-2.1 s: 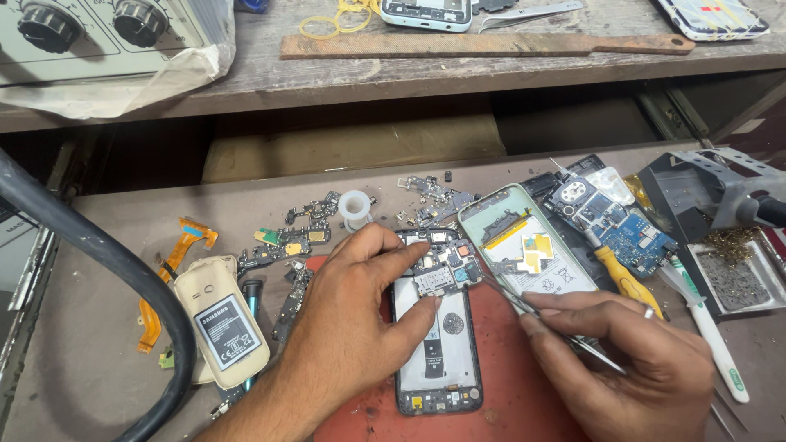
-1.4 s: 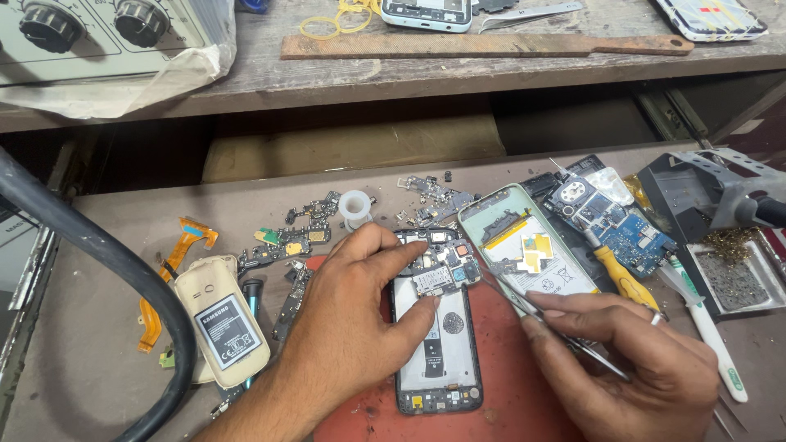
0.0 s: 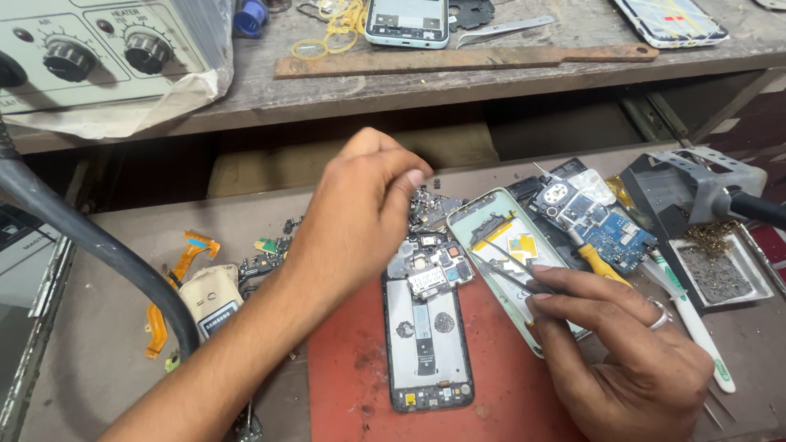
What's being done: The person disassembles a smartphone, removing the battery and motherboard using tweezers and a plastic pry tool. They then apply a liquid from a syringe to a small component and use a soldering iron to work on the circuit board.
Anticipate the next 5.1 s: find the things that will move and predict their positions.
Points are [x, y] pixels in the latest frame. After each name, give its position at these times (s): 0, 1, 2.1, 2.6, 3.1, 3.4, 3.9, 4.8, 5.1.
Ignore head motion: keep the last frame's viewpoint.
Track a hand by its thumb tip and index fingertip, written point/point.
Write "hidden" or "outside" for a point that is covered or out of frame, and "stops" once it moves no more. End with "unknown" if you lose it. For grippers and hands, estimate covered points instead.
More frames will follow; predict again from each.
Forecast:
dark metal tweezers: [522, 277] [525, 279] [539, 290] [519, 317] [513, 316] stops
left hand: [412, 175]/[424, 173] [425, 243]/[446, 235] [422, 305]/[414, 248] [418, 308]/[408, 255] stops
right hand: [541, 312]/[545, 301] [547, 303]/[553, 292] [532, 298]/[540, 270] [515, 323]/[518, 300] [507, 323]/[509, 300] [505, 320]/[506, 298] [505, 327]/[506, 305] stops

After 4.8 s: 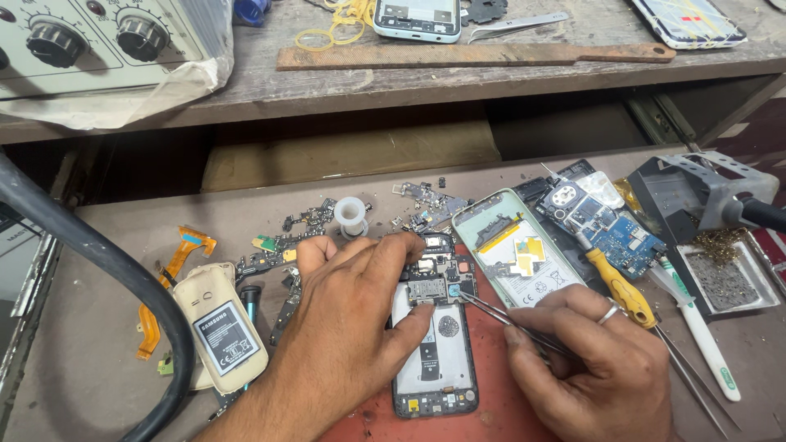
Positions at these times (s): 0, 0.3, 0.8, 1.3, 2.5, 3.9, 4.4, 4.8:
small phone motherboard with metal shields: [440, 279] [440, 278] [440, 278] [439, 278] [441, 277] [455, 279] [473, 277] [515, 254]
dark metal tweezers: [523, 327] [523, 326] [524, 326] [523, 326] [529, 324] [538, 276] [562, 257] [616, 242]
left hand: [427, 311]/[417, 253] [426, 311]/[414, 253] [426, 309]/[414, 255] [425, 309]/[416, 251] [425, 311]/[413, 245] [424, 273]/[434, 253] [436, 310]/[444, 221] [478, 369]/[416, 285]
right hand: [517, 335]/[520, 313] [516, 337]/[520, 311] [516, 331]/[518, 311] [516, 332]/[519, 312] [527, 329]/[532, 310] [502, 294]/[497, 274] [530, 273]/[517, 264] [570, 259]/[563, 247]

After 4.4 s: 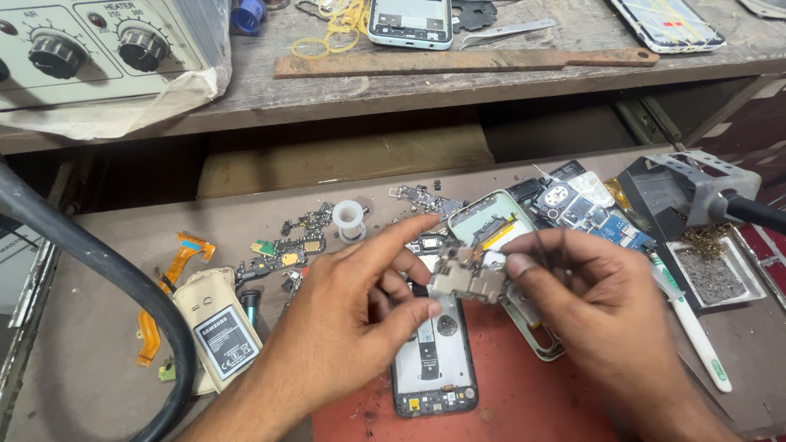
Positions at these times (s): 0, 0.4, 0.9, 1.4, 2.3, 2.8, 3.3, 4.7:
small phone motherboard with metal shields: [468, 276] [507, 253] [520, 259] [533, 254] [376, 281] [405, 284] [421, 291] [437, 302]
black opened smartphone frame: [434, 339] [434, 339] [435, 321] [416, 296] [274, 285] [270, 281] [268, 293] [268, 293]
dark metal tweezers: [553, 255] [603, 239] [621, 245] [652, 237] [434, 242] [463, 243] [478, 249] [511, 270]
left hand: [433, 309]/[439, 223] [474, 365]/[413, 286] [467, 360]/[402, 281] [434, 345]/[361, 261] [322, 317]/[239, 283] [314, 315]/[233, 295] [391, 340]/[364, 255] [409, 330]/[403, 265]
right hand: [523, 271]/[510, 263] [560, 257]/[553, 245] [572, 261]/[567, 246] [591, 259]/[587, 241] [411, 261]/[401, 264] [442, 267]/[429, 267] [452, 268]/[445, 265] [483, 299]/[470, 279]

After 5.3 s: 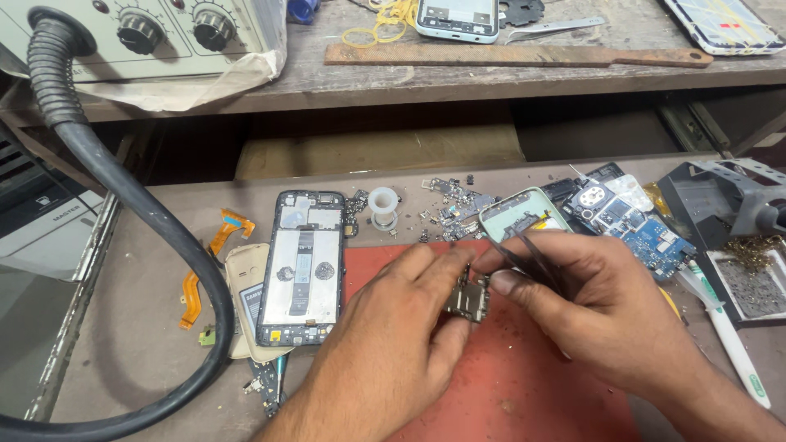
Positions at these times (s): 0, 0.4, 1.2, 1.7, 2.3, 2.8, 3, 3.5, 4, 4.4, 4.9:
small phone motherboard with metal shields: [468, 296] [462, 290] [469, 309] [467, 304] [473, 311] [473, 293] [472, 290] [482, 281] [484, 291] [472, 276] [468, 290]
dark metal tweezers: [531, 265] [537, 262] [541, 265] [537, 264] [547, 255] [559, 249] [560, 250] [556, 249] [538, 243] [525, 261] [510, 262]
left hand: [457, 323]/[461, 244] [459, 335]/[468, 268] [450, 335]/[458, 258] [452, 332]/[460, 260] [483, 346]/[482, 265] [481, 341]/[498, 259] [485, 332]/[504, 250] [463, 328]/[474, 255] [466, 300]/[470, 256] [459, 279]/[457, 255] [444, 305]/[449, 248]
right hand: [504, 283]/[489, 270] [500, 279]/[493, 250] [507, 286]/[501, 282] [503, 283]/[497, 272] [518, 279]/[498, 260] [521, 274]/[513, 258] [522, 274]/[517, 270] [524, 267]/[522, 270] [499, 260]/[490, 242] [495, 283]/[485, 274] [488, 282]/[490, 264]

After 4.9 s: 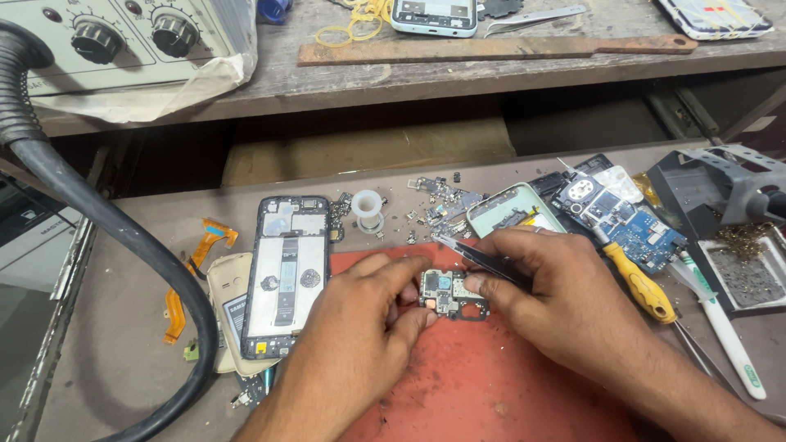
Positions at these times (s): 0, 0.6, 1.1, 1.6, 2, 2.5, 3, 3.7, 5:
small phone motherboard with metal shields: [453, 295] [452, 293] [476, 275] [466, 293] [457, 292] [459, 289] [467, 287] hidden hidden
dark metal tweezers: [494, 264] [530, 262] [557, 329] [598, 262] [570, 214] [595, 252] [544, 230] stops
clear syringe with blue label: hidden hidden hidden hidden hidden hidden hidden [692, 212] [653, 200]
blue circuit board with round speaker: [624, 221] [624, 221] [624, 221] [624, 221] [624, 221] [624, 221] [624, 221] [647, 217] hidden
left hand: [428, 312]/[432, 253] [432, 313]/[424, 264] [483, 324]/[497, 286] [436, 269]/[441, 251] [424, 293]/[434, 262] [429, 296]/[438, 267] [456, 300]/[458, 277] [489, 318]/[498, 289] [579, 246]/[579, 219]
right hand: [473, 286]/[475, 267] [504, 279]/[504, 261] [538, 347]/[515, 311] [594, 282]/[569, 239] [557, 224]/[563, 213] [612, 239]/[625, 230] [749, 229]/[736, 213] [753, 258]/[761, 234] [642, 221]/outside

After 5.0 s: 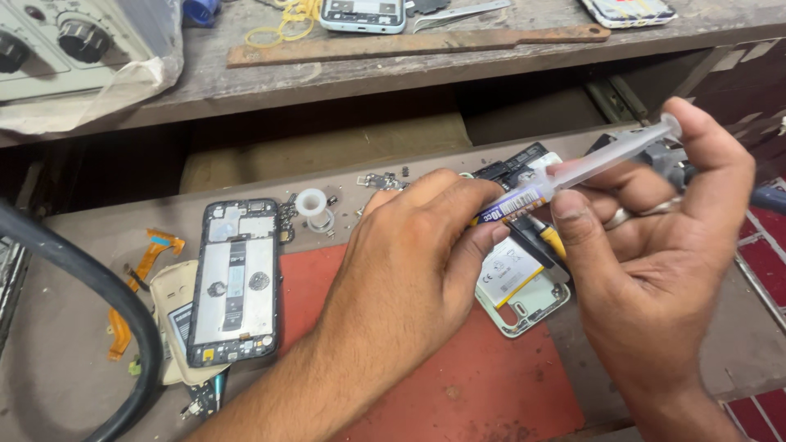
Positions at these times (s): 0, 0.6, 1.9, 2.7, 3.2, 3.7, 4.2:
clear syringe with blue label: [565, 180] [521, 229] [510, 244] [513, 243] [514, 243] [519, 243] [529, 244]
left hand: [500, 229]/[501, 203] [385, 309]/[393, 261] [389, 312]/[389, 268] [389, 313]/[389, 268] [390, 314]/[388, 267] [390, 312]/[390, 267] [394, 310]/[393, 263]
right hand: [561, 201]/[674, 119] [504, 247]/[604, 155] [501, 260]/[593, 185] [503, 261]/[595, 187] [506, 265]/[598, 189] [511, 263]/[604, 187] [519, 260]/[621, 192]

